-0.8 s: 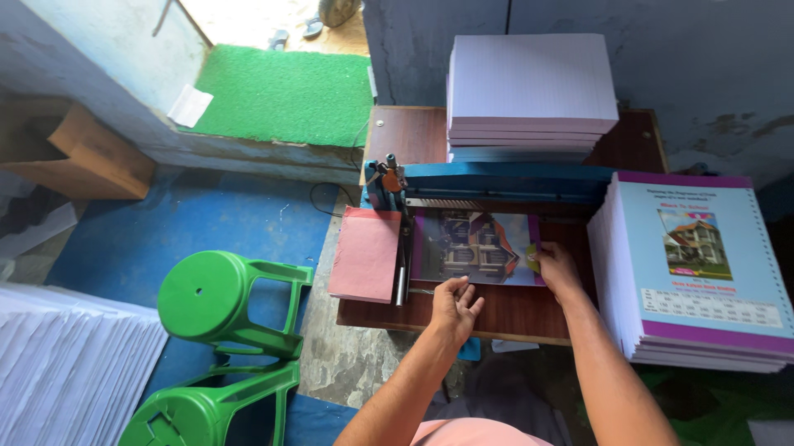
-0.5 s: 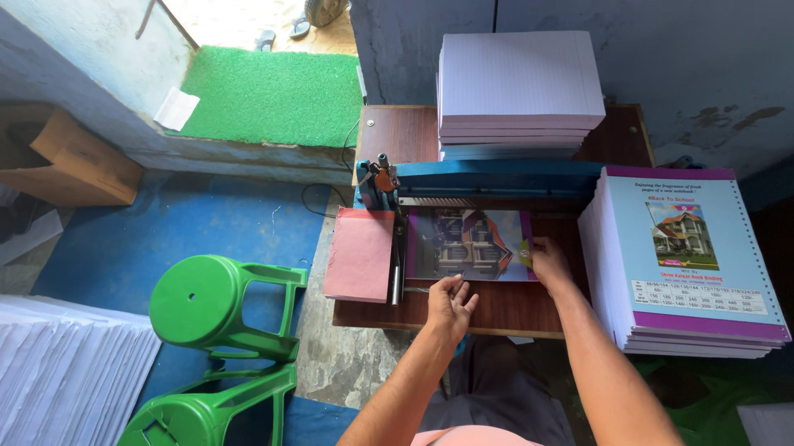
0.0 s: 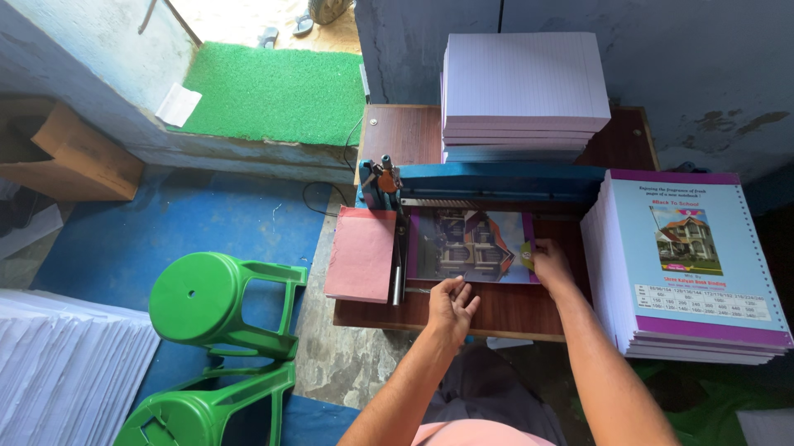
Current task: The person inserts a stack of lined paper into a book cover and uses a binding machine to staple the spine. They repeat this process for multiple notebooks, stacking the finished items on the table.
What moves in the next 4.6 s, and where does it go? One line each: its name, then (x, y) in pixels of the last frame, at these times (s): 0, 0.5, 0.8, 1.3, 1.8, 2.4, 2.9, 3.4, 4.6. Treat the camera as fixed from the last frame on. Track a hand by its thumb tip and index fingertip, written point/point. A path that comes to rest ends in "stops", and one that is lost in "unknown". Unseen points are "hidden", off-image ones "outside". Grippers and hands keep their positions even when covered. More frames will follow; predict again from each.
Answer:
lined paper bundle with purple cover: (473, 245) (473, 245) (474, 245) (477, 250) (483, 241) (546, 170) (675, 239) (696, 262) (658, 263)
left hand: (459, 279)/(455, 280) (449, 268)/(457, 270) (451, 271)/(458, 274) (479, 314)/(472, 282) (466, 262)/(478, 245) (499, 189)/(505, 179) (622, 223)/(619, 223) (661, 243)/(643, 239) (594, 239)/(592, 251)
right hand: (529, 246)/(527, 236) (529, 249)/(535, 229) (531, 250)/(533, 244) (536, 266)/(535, 268) (566, 248)/(541, 255) (611, 228)/(615, 208) (759, 267)/(753, 263) (767, 291)/(763, 288) (727, 267)/(700, 272)

